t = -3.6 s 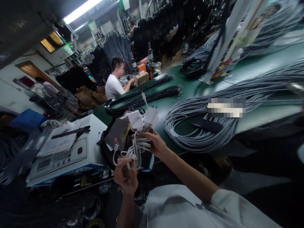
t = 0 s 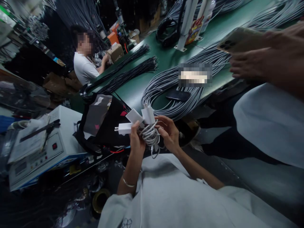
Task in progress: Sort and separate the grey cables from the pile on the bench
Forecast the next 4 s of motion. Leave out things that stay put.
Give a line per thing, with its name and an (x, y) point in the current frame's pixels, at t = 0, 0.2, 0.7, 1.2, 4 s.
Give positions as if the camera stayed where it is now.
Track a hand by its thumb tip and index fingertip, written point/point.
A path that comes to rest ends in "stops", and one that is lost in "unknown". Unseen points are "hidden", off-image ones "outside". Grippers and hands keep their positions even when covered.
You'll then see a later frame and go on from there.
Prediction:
bundle of white chargers and cables: (145, 129) (140, 127) (135, 125) (133, 124) hidden
black printed tote bag: (103, 124) (103, 124) (103, 124) (103, 124) (113, 116)
left hand: (138, 121)/(139, 120) (130, 119)/(134, 118) (125, 119)/(131, 116) (125, 118)/(128, 117) (151, 124)/(147, 126)
right hand: (158, 127)/(158, 118) (155, 127)/(152, 121) (153, 129)/(148, 127) (151, 130)/(148, 130) (206, 130)/(204, 130)

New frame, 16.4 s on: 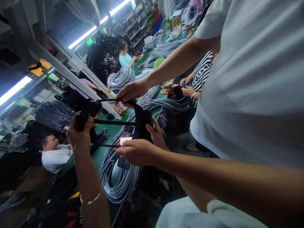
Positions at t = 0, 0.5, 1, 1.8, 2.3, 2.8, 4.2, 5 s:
black head-mounted camera rig: (115, 122) (115, 114) hidden hidden hidden hidden hidden hidden
left hand: (97, 116)/(83, 113) (100, 101)/(88, 101) (94, 130)/(89, 122) (123, 182)/(123, 179) (124, 185)/(124, 184) stops

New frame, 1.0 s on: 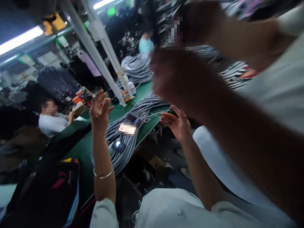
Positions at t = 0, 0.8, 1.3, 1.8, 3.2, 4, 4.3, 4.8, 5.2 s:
left hand: (110, 102)/(102, 93) (113, 161)/(113, 159) (113, 163)/(113, 163) stops

